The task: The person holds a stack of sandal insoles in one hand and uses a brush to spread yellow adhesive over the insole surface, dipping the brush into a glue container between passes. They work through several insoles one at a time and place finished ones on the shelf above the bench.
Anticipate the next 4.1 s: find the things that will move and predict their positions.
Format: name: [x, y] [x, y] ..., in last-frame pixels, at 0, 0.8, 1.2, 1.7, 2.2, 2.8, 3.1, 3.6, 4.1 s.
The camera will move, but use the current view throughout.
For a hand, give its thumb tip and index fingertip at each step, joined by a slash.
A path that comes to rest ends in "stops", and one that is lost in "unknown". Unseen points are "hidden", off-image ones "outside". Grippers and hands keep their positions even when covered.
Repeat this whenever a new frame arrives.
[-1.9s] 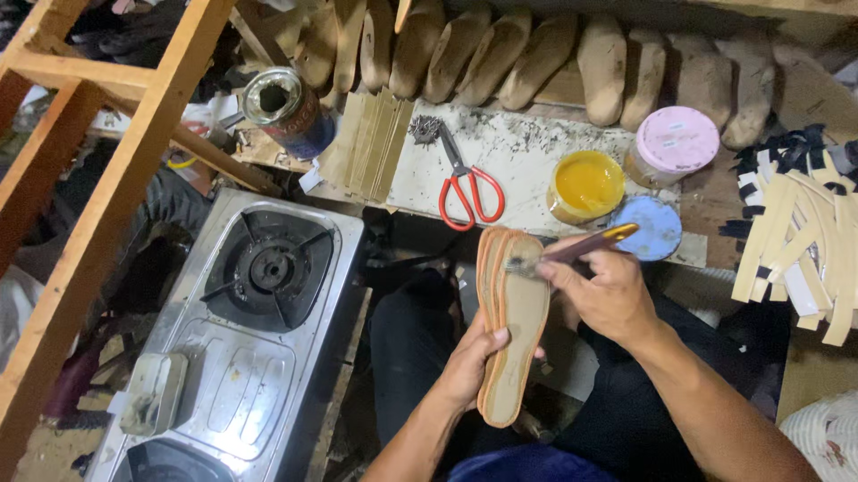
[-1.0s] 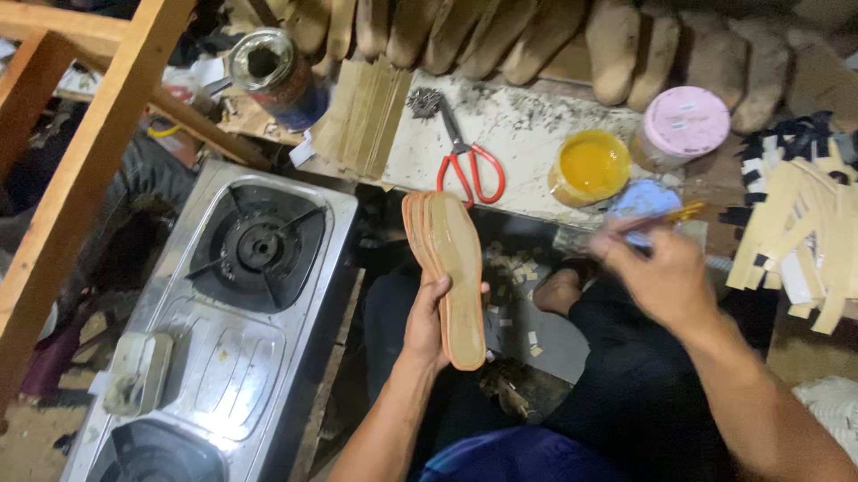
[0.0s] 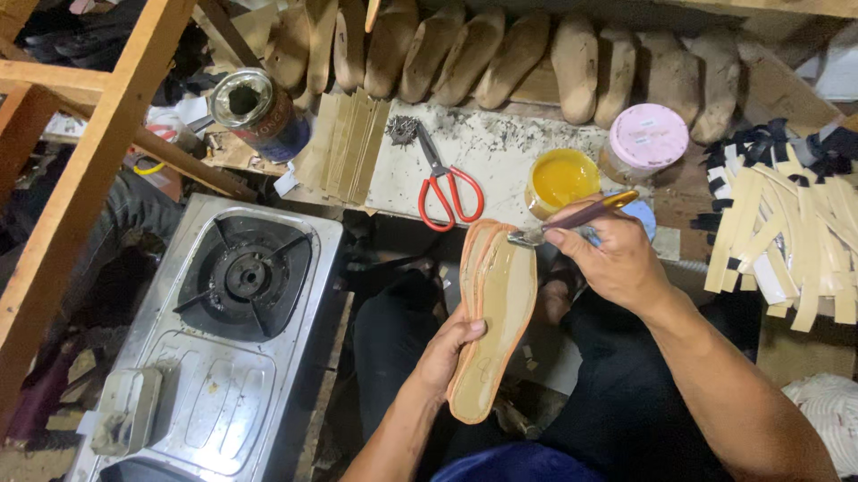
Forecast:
glue brush with dark handle and yellow tip: [574, 220] [571, 237] [502, 355] [530, 348] [477, 302] [476, 306] [459, 270] [379, 55] [356, 53]
tan insole with orange edge: [497, 325] [501, 316] [461, 290] [434, 272] [456, 294] [419, 269] [406, 243] [356, 24] [352, 37]
tan insole with orange edge: [471, 274] [465, 270] [410, 258] [358, 248] [389, 260] [311, 254] [277, 258] [281, 252] [276, 246]
left hand: [478, 327]/[494, 286] [481, 319]/[491, 280] [437, 289]/[444, 257] [403, 283]/[396, 246] [423, 305]/[424, 264] [382, 281]/[359, 250] [328, 283]/[324, 254] [324, 280]/[328, 255] [318, 275]/[327, 252]
right hand: [556, 237]/[558, 228] [549, 250]/[551, 239] [488, 370]/[486, 355] [503, 364]/[505, 349] [467, 318]/[463, 303] [463, 338]/[469, 285] [444, 298]/[451, 245] [365, 71]/[373, 28] [359, 52]/[351, 15]

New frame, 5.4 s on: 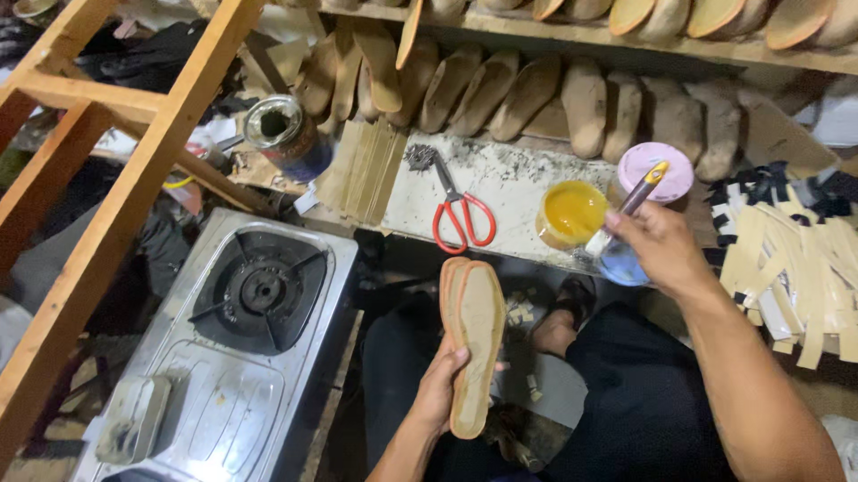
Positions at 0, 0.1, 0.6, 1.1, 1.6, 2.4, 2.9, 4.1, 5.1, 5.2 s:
glue brush with dark handle and yellow tip: [627, 208] [604, 230] [569, 277] [522, 373] [576, 277] [584, 280] [545, 353] [611, 255] [543, 384] [536, 380]
tan insole with orange edge: [477, 348] [488, 350] [508, 354] [487, 330] [507, 355] [501, 354] [492, 334] [509, 359] [494, 315] [497, 311]
tan insole with orange edge: hidden hidden hidden hidden hidden hidden [460, 285] [491, 308] [445, 280] [448, 276]
tan insole with orange edge: [449, 305] [460, 303] [483, 309] [453, 295] [480, 311] [471, 301] [450, 289] [480, 304] [432, 280] [434, 276]
left hand: [465, 351]/[473, 315] [476, 353]/[484, 313] [499, 362]/[508, 321] [472, 333]/[483, 304] [492, 364]/[511, 324] [483, 363]/[500, 316] [473, 343]/[481, 297] [491, 368]/[509, 319] [470, 325]/[463, 282] [473, 324]/[464, 279]
right hand: [609, 216]/[602, 217] [595, 236]/[583, 232] [542, 288]/[549, 275] [507, 392]/[506, 379] [547, 288]/[550, 274] [556, 293]/[557, 285] [523, 369]/[527, 353] [583, 269]/[581, 259] [524, 400]/[521, 385] [515, 388]/[514, 370]

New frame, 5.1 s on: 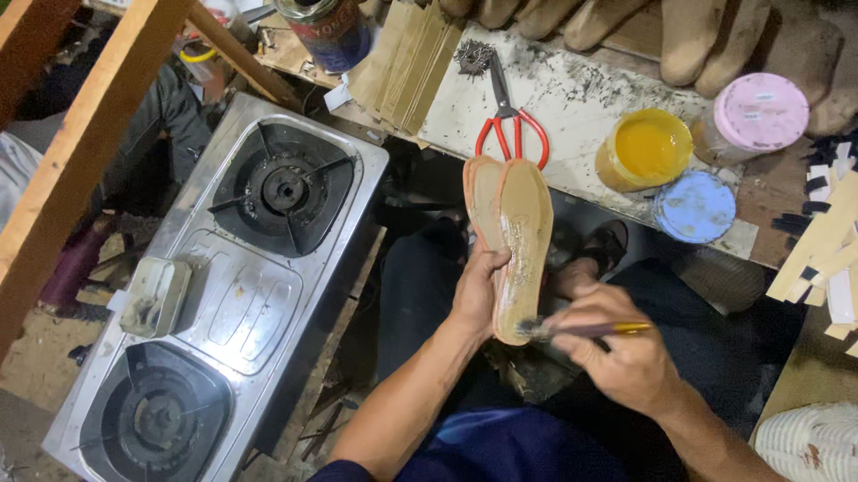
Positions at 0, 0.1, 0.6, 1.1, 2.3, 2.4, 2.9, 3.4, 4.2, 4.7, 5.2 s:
glue brush with dark handle and yellow tip: [582, 329] [576, 323] [614, 286] [545, 248] outside outside [694, 103] [737, 129] [623, 224] [558, 307] [651, 270]
tan insole with orange edge: [521, 252] [526, 248] [500, 225] [479, 213] outside stops
tan insole with orange edge: [485, 204] [490, 200] [431, 190] [396, 187] [391, 218] [391, 221] [419, 240] [468, 279] [541, 304] [513, 266] [475, 249]
tan insole with orange edge: [471, 201] [474, 197] [411, 187] [376, 185] [349, 181] [350, 178] [378, 189] [447, 233] [525, 266] [490, 223] [444, 204]
left hand: [505, 256]/[504, 210] [509, 255]/[505, 206] [469, 237]/[451, 185] [435, 221]/[420, 180] [383, 216]/[405, 201] [379, 218]/[406, 201] [412, 237]/[426, 216] [467, 279]/[475, 249] [535, 325]/[541, 254] [494, 259]/[511, 226] [458, 242]/[467, 204]
right hand: [556, 341]/[556, 326] [550, 327]/[553, 310] [594, 285]/[598, 268] [528, 280]/[542, 227] outside [522, 9]/outside [672, 113]/[674, 107] [714, 142]/[716, 140] [587, 232]/[594, 222] [533, 322]/[540, 309] [612, 285]/[619, 273]

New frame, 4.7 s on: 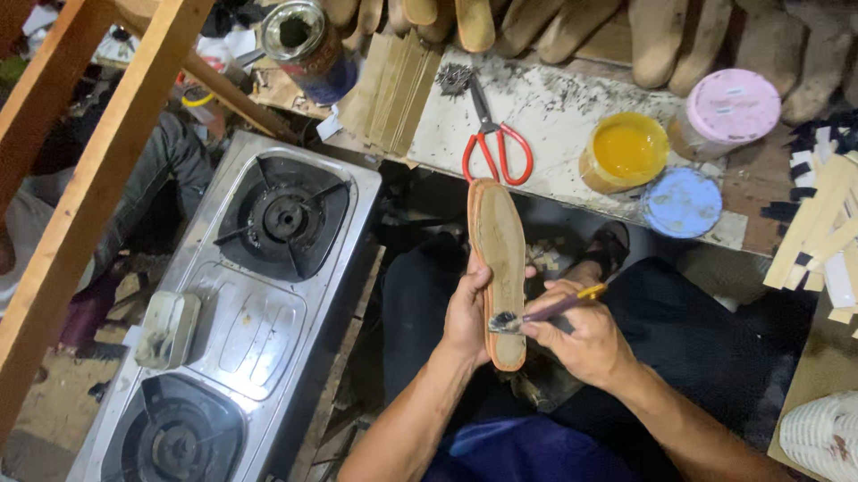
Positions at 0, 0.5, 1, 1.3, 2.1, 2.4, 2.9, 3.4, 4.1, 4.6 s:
glue brush with dark handle and yellow tip: [547, 311] [635, 267] [678, 143] [678, 171] [543, 333] [595, 241] [577, 305] [569, 342] [541, 277] [563, 161]
tan insole with orange edge: [501, 274] [459, 259] [480, 295] [500, 291] [509, 276] [525, 286] [494, 257] [463, 243] [437, 232] [459, 112]
tan insole with orange edge: [476, 234] [429, 220] [455, 248] [478, 246] [482, 233] [497, 238] [463, 214] [430, 202] [400, 196] [386, 240]
left hand: [482, 269]/[497, 236] [445, 255]/[452, 218] [465, 281]/[484, 250] [484, 285]/[506, 253] [492, 273]/[510, 237] [506, 276]/[527, 243] [479, 249]/[489, 215] [459, 237]/[455, 196] [441, 235]/[433, 199] [378, 241]/[389, 209]
right hand: [524, 327]/[530, 314] [599, 285]/[605, 273] [655, 155]/[667, 146] [646, 184]/[642, 180] [535, 349]/[537, 334] [573, 259]/[577, 246] [543, 315]/[551, 299] [532, 348]/[535, 328] [526, 303]/[532, 259] [537, 187]/[562, 134]

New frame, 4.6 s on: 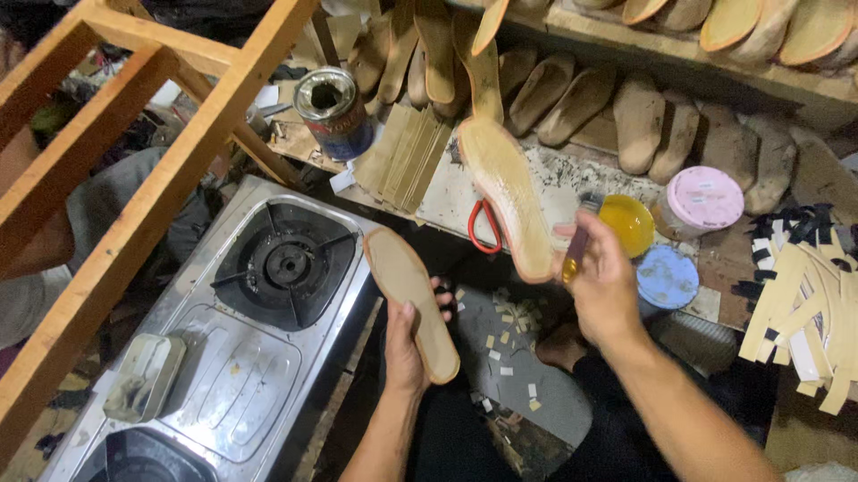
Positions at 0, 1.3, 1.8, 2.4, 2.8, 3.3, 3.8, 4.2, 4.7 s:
glue brush with dark handle and yellow tip: [579, 241] [652, 196] [696, 225] [615, 305] [604, 314] [562, 384] [567, 400] [691, 232] [675, 265]
tan insole with orange edge: [509, 198] [553, 102] stops
tan insole with orange edge: [412, 303] [429, 329] [478, 364] [546, 383] [550, 389] [520, 344] [484, 331] [497, 360] [517, 365]
left hand: [407, 304]/[413, 273] [430, 328]/[435, 292] [482, 365]/[476, 313] [550, 397]/[545, 315] [542, 372]/[555, 319] [493, 323]/[521, 287] [464, 316]/[468, 277] [484, 344]/[486, 296] [506, 346]/[519, 298]
right hand: [555, 262]/[578, 218] [638, 206]/[640, 200] [678, 232]/[679, 225] [589, 322]/[590, 310] [582, 330]/[581, 320] [538, 400]/[543, 386] [559, 421]/[560, 405] [664, 240]/[671, 232] [644, 281]/[643, 273]

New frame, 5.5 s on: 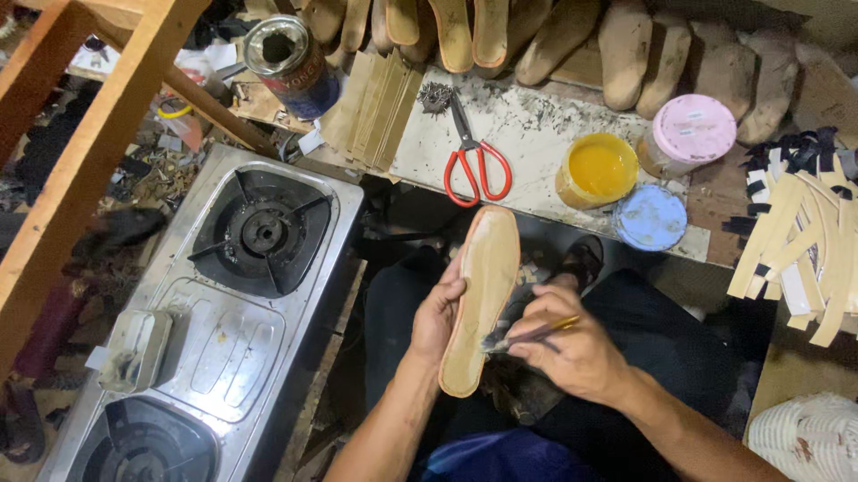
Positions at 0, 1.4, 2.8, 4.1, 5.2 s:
glue brush with dark handle and yellow tip: [531, 333] [526, 345] [505, 308] [567, 43] [637, 376]
tan insole with orange edge: [481, 299] [478, 281] [440, 263] [532, 10] [537, 36]
left hand: [462, 287]/[480, 239] [456, 270]/[468, 223] [422, 256]/[408, 216] [410, 275]/[417, 265] [489, 103]/[497, 101]
right hand: [519, 349]/[519, 333] [501, 340]/[505, 319] [487, 340]/[503, 280] [544, 46]/[577, 2] [627, 378]/[634, 348]

